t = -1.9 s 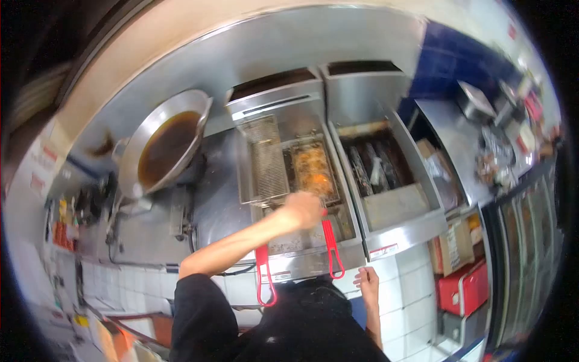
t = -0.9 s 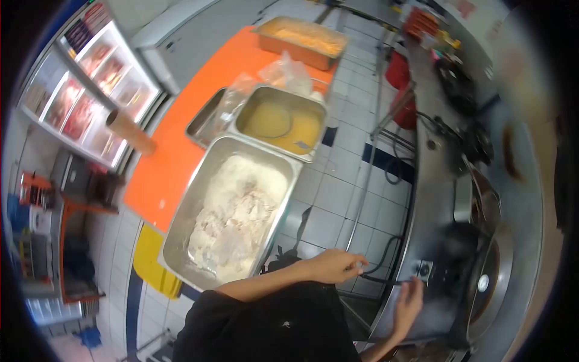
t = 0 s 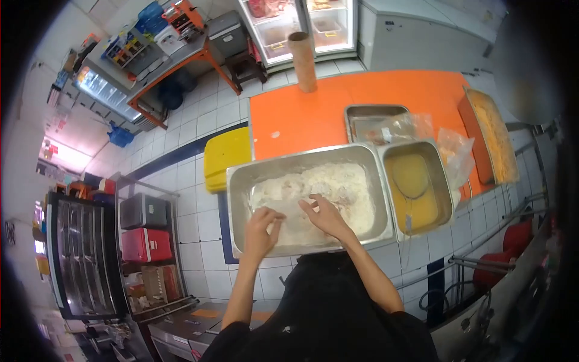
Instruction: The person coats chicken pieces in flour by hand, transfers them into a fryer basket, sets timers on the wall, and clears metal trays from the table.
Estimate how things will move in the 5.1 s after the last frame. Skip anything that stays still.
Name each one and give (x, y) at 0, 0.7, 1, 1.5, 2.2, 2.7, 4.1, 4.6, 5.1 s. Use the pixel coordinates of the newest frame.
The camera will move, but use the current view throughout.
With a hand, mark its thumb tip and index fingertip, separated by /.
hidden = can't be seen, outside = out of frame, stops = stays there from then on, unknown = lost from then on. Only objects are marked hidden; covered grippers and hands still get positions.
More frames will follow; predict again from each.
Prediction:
left hand: (278, 221)/(282, 218) (265, 206)/(270, 201) (253, 199)/(268, 191) (249, 197)/(259, 194) (241, 195)/(269, 188) (275, 224)/(289, 219) (260, 210)/(279, 208) (252, 190)/(278, 179) (251, 179)/(274, 168)
right hand: (303, 206)/(310, 204) (274, 219)/(273, 217) (268, 228)/(264, 222) (308, 232)/(310, 226) (302, 207)/(308, 206) (303, 204)/(299, 205) (294, 200)/(293, 202) (291, 202)/(301, 189) (262, 232)/(258, 225)

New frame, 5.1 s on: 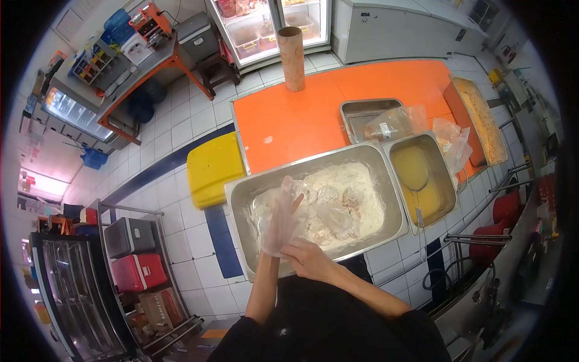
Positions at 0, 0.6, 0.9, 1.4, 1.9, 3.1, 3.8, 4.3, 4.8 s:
left hand: (270, 200)/(289, 183) (278, 236)/(306, 220) (277, 238)/(295, 216) (281, 210)/(293, 180) (295, 207)/(298, 189) (305, 217)/(298, 188) (281, 214)/(295, 195) (295, 237)/(299, 220) (305, 221)/(294, 193)
right hand: (288, 257)/(283, 250) (320, 220)/(311, 216) (321, 215)/(319, 210) (296, 246)/(302, 225) (303, 239)/(303, 234) (321, 221)/(327, 202) (325, 220)/(311, 228) (318, 213)/(314, 217) (314, 215)/(321, 207)

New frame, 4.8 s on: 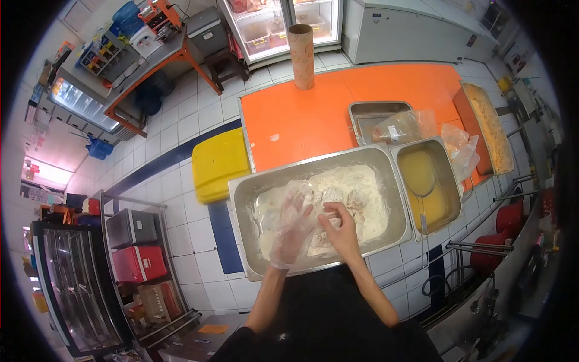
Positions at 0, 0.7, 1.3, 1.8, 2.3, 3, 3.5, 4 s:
left hand: (308, 224)/(299, 194) (292, 230)/(297, 200) (299, 236)/(302, 208) (303, 216)/(319, 189) (290, 193)/(304, 167) (324, 228)/(320, 212) (329, 229)/(328, 220) (326, 231)/(327, 224)
right hand: (318, 218)/(325, 209) (322, 222)/(309, 232) (324, 219)/(316, 218) (323, 225)/(322, 213) (298, 249)/(302, 237) (338, 222)/(336, 215) (335, 231)/(335, 229) (331, 210)/(322, 205)

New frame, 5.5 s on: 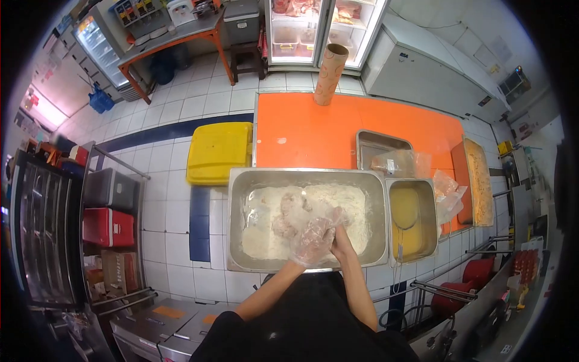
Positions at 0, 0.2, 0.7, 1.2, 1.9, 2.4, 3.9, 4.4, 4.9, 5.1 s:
flour-coated chicken piece: hidden hidden hidden (331, 225) (333, 226) (328, 222) (317, 227) (327, 232) (330, 228) (330, 236)
left hand: (331, 233)/(329, 231) (336, 245)/(337, 241) (353, 243)/(352, 239) (307, 209)/(299, 204) (289, 219)/(281, 210) (317, 213)/(316, 209) (292, 208)/(284, 199) (288, 221)/(284, 217) (288, 209)/(290, 212) (284, 235)/(282, 225)
right hand: (341, 209)/(321, 211) (344, 211)/(330, 215) (348, 208)/(321, 215) (345, 216)/(348, 208) (343, 222)/(343, 215) (333, 205)/(327, 205) (325, 211)/(320, 197) (330, 215)/(328, 211) (324, 225)/(323, 211) (327, 224)/(322, 216)

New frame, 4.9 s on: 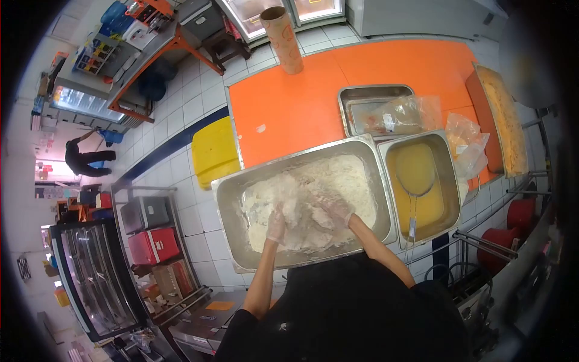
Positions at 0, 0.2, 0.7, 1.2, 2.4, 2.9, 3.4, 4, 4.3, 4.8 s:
flour-coated chicken piece: (320, 217) (327, 222) (325, 226) (314, 215) (316, 211) (316, 218) (312, 218) (339, 224) (321, 231) (299, 219)
left hand: (276, 203)/(284, 202) (286, 226)/(284, 215) (284, 215)/(283, 207) (286, 222)/(288, 218) (293, 199)/(282, 199) (292, 213)/(290, 207) (278, 211)/(276, 207) (303, 211)/(299, 203) (290, 211)/(290, 201) (290, 211)/(274, 208)
right hand: (314, 214)/(312, 198) (321, 210)/(317, 200) (327, 210)/(332, 204) (328, 204)/(324, 199) (342, 196)/(344, 190) (318, 228)/(313, 213) (337, 215)/(340, 203) (339, 223)/(337, 216) (325, 234)/(322, 224) (292, 229)/(297, 220)

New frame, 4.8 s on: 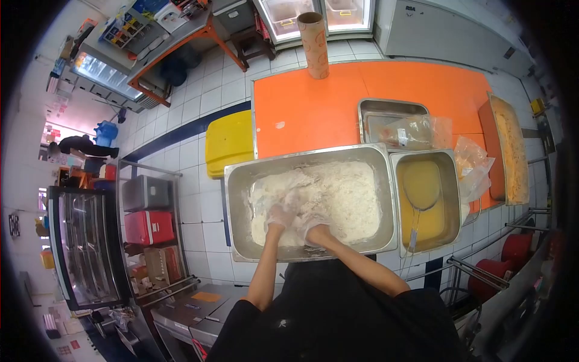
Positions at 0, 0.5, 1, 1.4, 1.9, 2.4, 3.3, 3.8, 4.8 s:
flour-coated chicken piece: hidden (277, 205) (285, 203) (268, 215) (262, 206) (267, 199) outside outside hidden
flour-coated chicken piece: (306, 215) (320, 215) (312, 205) (315, 212) (326, 199) (321, 204) (184, 332) outside hidden
left hand: (298, 206)/(282, 202) (285, 207)/(275, 204) (294, 209)/(278, 208) (276, 219)/(267, 208) (286, 210)/(280, 201) (288, 207)/(282, 198) outside outside (243, 312)/(235, 303)
right hand: (297, 225)/(303, 217) (347, 218)/(352, 203) (298, 235)/(301, 229) (333, 218)/(339, 202) (337, 204)/(338, 200) (334, 204)/(336, 198) (181, 353)/(177, 347) outside (215, 297)/(201, 284)

